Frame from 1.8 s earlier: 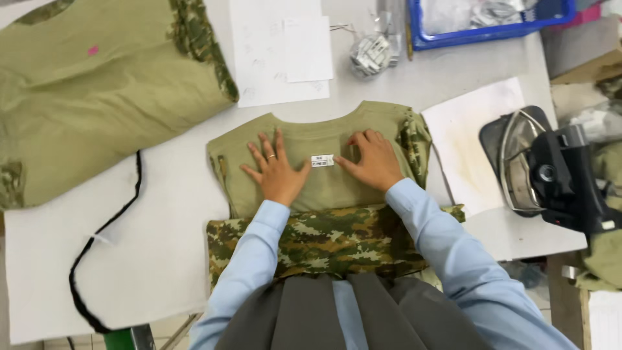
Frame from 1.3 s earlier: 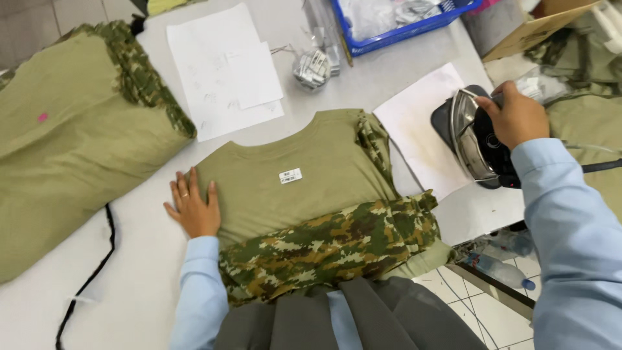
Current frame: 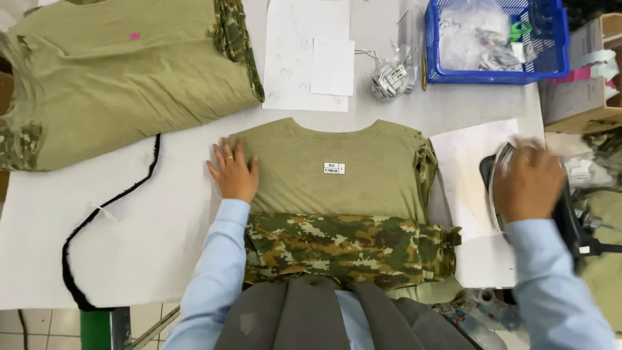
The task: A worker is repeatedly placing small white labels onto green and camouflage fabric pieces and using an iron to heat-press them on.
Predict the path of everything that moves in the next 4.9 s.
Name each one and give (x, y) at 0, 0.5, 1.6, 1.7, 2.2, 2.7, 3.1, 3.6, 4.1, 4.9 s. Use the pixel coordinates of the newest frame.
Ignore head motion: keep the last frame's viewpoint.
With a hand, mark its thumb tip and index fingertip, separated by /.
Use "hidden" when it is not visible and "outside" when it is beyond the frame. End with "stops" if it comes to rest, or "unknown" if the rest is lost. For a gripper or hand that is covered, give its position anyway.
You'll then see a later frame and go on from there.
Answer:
left hand: (258, 165)/(241, 147) (323, 253)/(329, 240) (273, 149)/(268, 150) (273, 148)/(265, 151) (262, 158)/(253, 157) (265, 143)/(260, 144) (269, 140)/(262, 137) (292, 166)/(285, 140) (288, 166)/(281, 142) (293, 169)/(274, 145)
right hand: (499, 174)/(517, 143) (347, 263)/(345, 241) (388, 160)/(404, 155) (378, 164)/(394, 164) (374, 165)/(386, 163) (421, 145)/(428, 144) (401, 141)/(408, 142) (378, 162)/(382, 160) (392, 122)/(395, 114) (346, 184)/(362, 174)

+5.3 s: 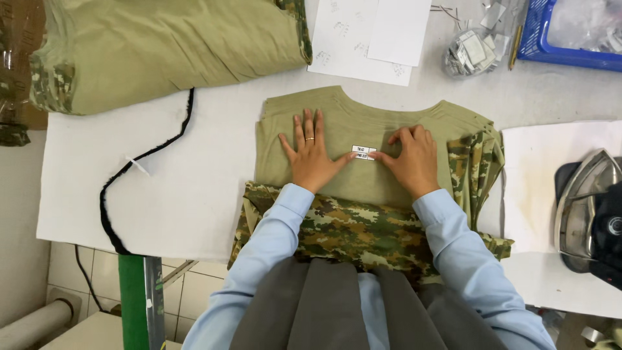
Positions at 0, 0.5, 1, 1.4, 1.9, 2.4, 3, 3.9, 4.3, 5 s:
black and steel iron: (595, 216) (595, 216) (607, 223) (404, 160) (565, 203) (600, 221) stops
green fabric shirt panel: hidden hidden hidden hidden hidden hidden (370, 218) (372, 161) (368, 157) (368, 157)
left hand: (354, 161)/(321, 118) (358, 163)/(324, 117) (297, 132)/(281, 108) (264, 130)/(263, 109) (269, 129)/(266, 111) (357, 207)/(353, 186) (307, 231)/(309, 221) (313, 115)/(302, 111) (349, 163)/(348, 131) (323, 143)/(315, 112)
right hand: (374, 162)/(395, 151) (374, 164)/(396, 152) outside/(621, 189) (366, 168)/(376, 142) (545, 163)/(573, 154) (416, 239)/(428, 226) (444, 253)/(440, 236) (474, 145)/(487, 150) (426, 148)/(432, 145) (476, 59)/(495, 48)

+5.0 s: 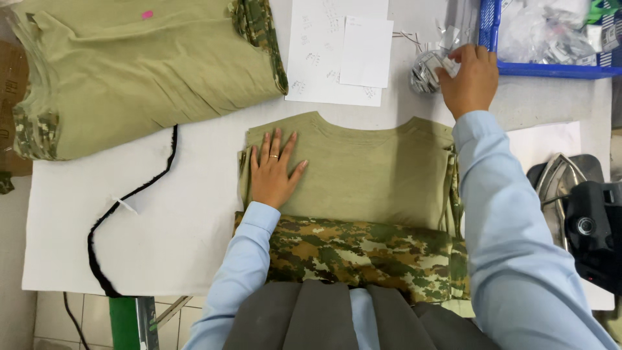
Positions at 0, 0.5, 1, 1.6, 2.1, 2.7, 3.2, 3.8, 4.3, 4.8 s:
black and steel iron: (581, 219) (581, 219) (581, 219) (581, 219) (581, 219) (581, 219) (581, 219) (539, 195) (362, 175) (575, 219)
small white label: hidden (453, 57) (351, 167) (349, 189) (343, 175) stops
left hand: (306, 168)/(295, 139) (305, 168)/(294, 139) (344, 179)/(346, 165) (354, 209)/(344, 169) (330, 183)/(303, 152) (332, 185)/(298, 148) (329, 182)/(300, 148) (255, 165)/(251, 148) (243, 165)/(234, 149) (247, 164)/(234, 150)
right hand: (438, 78)/(453, 67) (462, 65)/(460, 63) (374, 180)/(376, 168) (350, 199)/(350, 177) (345, 188)/(352, 178) (351, 185)/(375, 175) (358, 185)/(380, 173) (521, 173)/(539, 165) (328, 186)/(334, 161) (579, 177)/(611, 177)

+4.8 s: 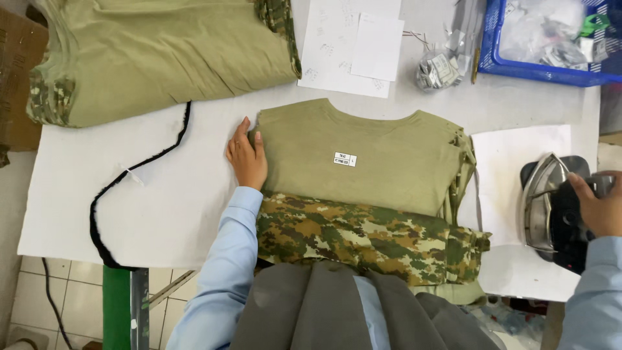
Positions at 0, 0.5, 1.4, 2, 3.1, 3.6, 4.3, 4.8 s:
green fabric shirt panel: hidden (366, 237) (353, 169) (358, 164) stops
small white label: hidden hidden hidden hidden (451, 63) (460, 63) (359, 163) (352, 163)
left hand: (258, 141)/(247, 127) (362, 253)/(354, 233) (287, 134)/(278, 133) (298, 119)/(288, 107) (333, 157)/(330, 128) (341, 155)/(338, 135) (360, 168)/(356, 151) (335, 165)/(307, 134)
right hand: (571, 173)/(600, 174) (379, 234)/(382, 242) (417, 147)/(429, 144) (435, 139)/(447, 135) (464, 68)/(467, 68) (477, 61)/(475, 53) (374, 172)/(378, 160) (365, 171)/(380, 162)

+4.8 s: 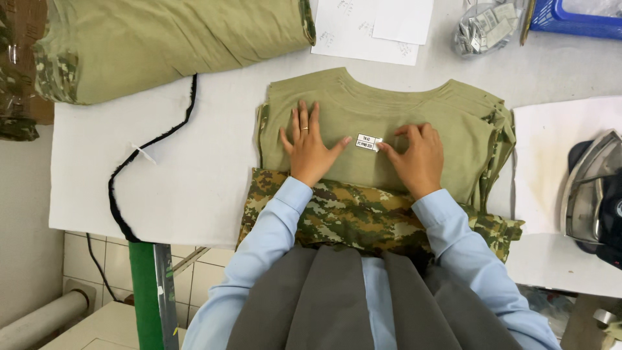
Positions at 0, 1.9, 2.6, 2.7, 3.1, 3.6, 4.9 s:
black and steel iron: (597, 196) (591, 180) (492, 152) (573, 172) outside (619, 199) (619, 199)
green fabric shirt panel: hidden hidden hidden hidden hidden (371, 223) (376, 141)
left hand: (349, 145)/(319, 111) (290, 122)/(283, 101) (264, 118)/(252, 99) (268, 118)/(259, 100) (288, 127)/(279, 112) (361, 230)/(370, 220) (299, 89)/(287, 65)
right hand: (382, 151)/(400, 142) (584, 154)/outside (474, 133)/(496, 119) (574, 130)/(600, 135) (614, 168)/outside (384, 242)/(390, 233) (444, 131)/(458, 119)

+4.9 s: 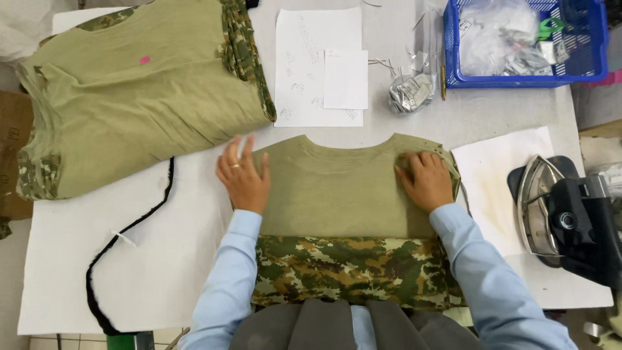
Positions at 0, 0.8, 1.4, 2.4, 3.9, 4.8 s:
black and steel iron: (566, 218) (566, 218) (566, 218) (534, 199) (556, 221) (556, 221)
green fabric shirt panel: hidden hidden hidden hidden (355, 284) (374, 250)
left hand: (265, 160)/(252, 141) (292, 183)/(272, 163) (323, 204)/(286, 172) (266, 182)/(250, 166) (358, 293)/(350, 277) (364, 276)/(358, 242)
right hand: (400, 176)/(408, 164) (341, 216)/(339, 209) (346, 201)/(365, 190) (527, 171)/(543, 166) (366, 273)/(369, 272) (396, 253)/(398, 235)

